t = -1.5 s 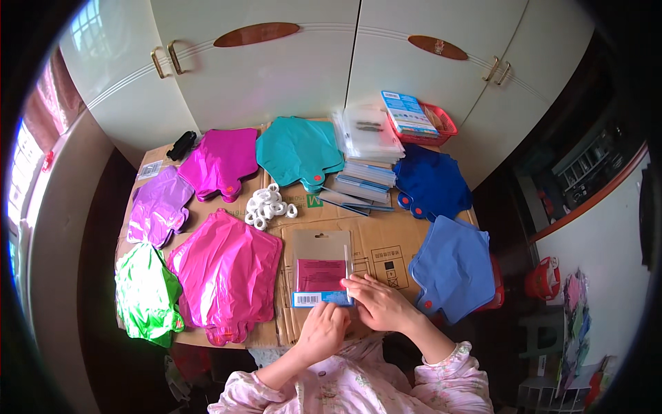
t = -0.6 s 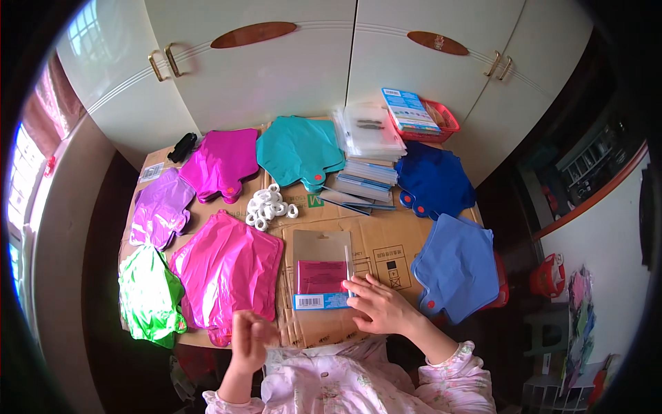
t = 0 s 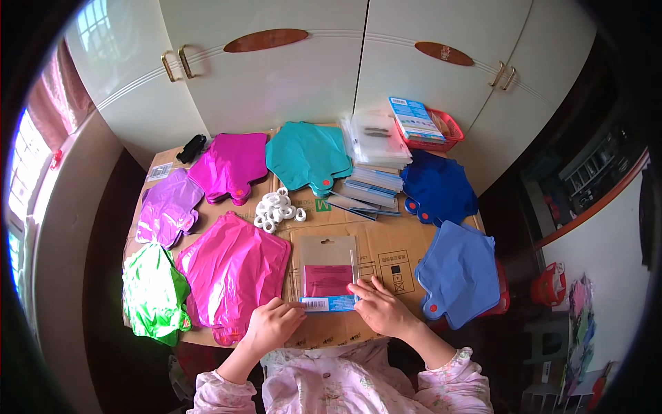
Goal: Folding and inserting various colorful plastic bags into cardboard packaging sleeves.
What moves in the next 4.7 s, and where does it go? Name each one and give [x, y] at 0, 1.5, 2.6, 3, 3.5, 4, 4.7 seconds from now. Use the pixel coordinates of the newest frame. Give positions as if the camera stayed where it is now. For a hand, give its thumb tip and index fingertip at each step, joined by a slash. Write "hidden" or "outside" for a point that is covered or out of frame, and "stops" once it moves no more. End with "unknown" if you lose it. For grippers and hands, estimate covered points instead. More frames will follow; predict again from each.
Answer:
left hand: [301, 318]/[300, 314] [305, 313]/[298, 306] [302, 330]/[304, 323] [243, 354]/[248, 355] [243, 357]/[240, 356] [250, 375]/[251, 379] [216, 354]/[221, 353]
right hand: [359, 309]/[360, 305] [368, 307]/[361, 311] [485, 290]/[483, 289] [527, 282]/[528, 272] [256, 333]/[245, 324] [215, 326]/[218, 320] [214, 315]/[222, 307]

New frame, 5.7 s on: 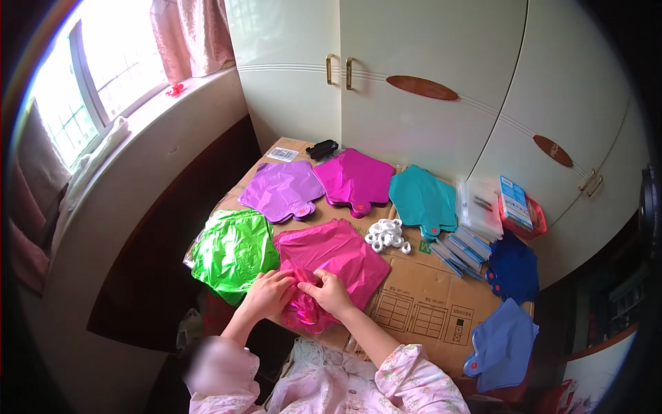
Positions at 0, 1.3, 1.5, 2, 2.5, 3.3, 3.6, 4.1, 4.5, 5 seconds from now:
pink star foil balloon: [333, 264] [434, 308] [418, 312] [416, 315] [416, 323] stops
light blue star foil balloon: [503, 344] [503, 344] [503, 344] [503, 344] [506, 346] [500, 340] [553, 365] [544, 268] [518, 276] [518, 270]
dark blue star foil balloon: [513, 267] [513, 267] [513, 267] [513, 267] [513, 267] [513, 267] [513, 267] [513, 267] [513, 267] [492, 278]
left hand: [297, 292]/[291, 283] [308, 308]/[298, 270] [344, 306]/[341, 281] [393, 334]/[415, 307] [458, 322]/[458, 305] [464, 345]/[476, 348] [465, 349]/[478, 356] [464, 343]/[476, 341] [472, 292]/[479, 290] [490, 271]/[505, 255]
right hand: [300, 283]/[307, 282] [391, 353]/[399, 350] [382, 356]/[389, 350] [470, 347]/[483, 342] [479, 343]/[482, 345] [520, 357]/[524, 358] [585, 369]/[587, 367] [518, 276]/[515, 275] [491, 267]/[492, 271] [493, 264]/[496, 266]

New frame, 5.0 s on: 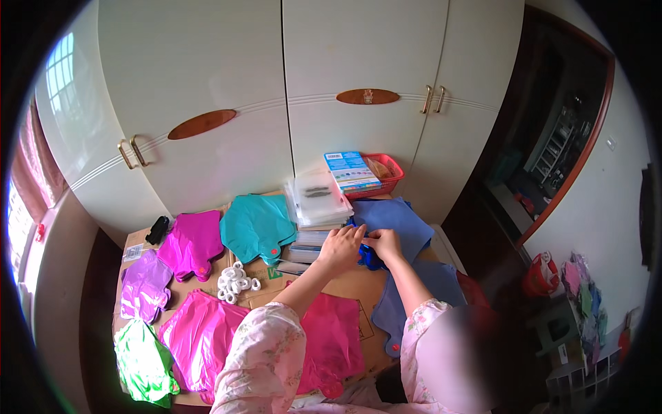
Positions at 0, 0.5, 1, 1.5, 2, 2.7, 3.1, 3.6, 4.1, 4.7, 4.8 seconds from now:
light blue star foil balloon: [394, 227] [401, 219] [395, 221] [398, 215] [458, 194] [305, 179] [267, 218] [259, 220] stops
dark blue star foil balloon: [368, 253] [378, 237] [355, 231] [371, 234] [460, 191] [284, 180] hidden hidden hidden hidden hidden
left hand: [357, 251]/[362, 227] [360, 258]/[370, 248] [364, 259]/[363, 255] [362, 262]/[371, 248] [361, 262]/[371, 245] [314, 366]/[308, 333] [285, 365]/[277, 338] [244, 281]/[234, 262] [252, 284]/[247, 265] [239, 262]/[242, 256] [242, 261]/[245, 256]
right hand: [361, 239]/[367, 238] [389, 221]/[395, 219] [367, 233]/[367, 230] [384, 220]/[385, 218] [471, 169]/[469, 163] [301, 202]/[297, 199] [257, 257]/[261, 256] [254, 264]/[254, 258] [257, 261]/[254, 256] [253, 250]/[253, 249] [254, 248]/[253, 247]

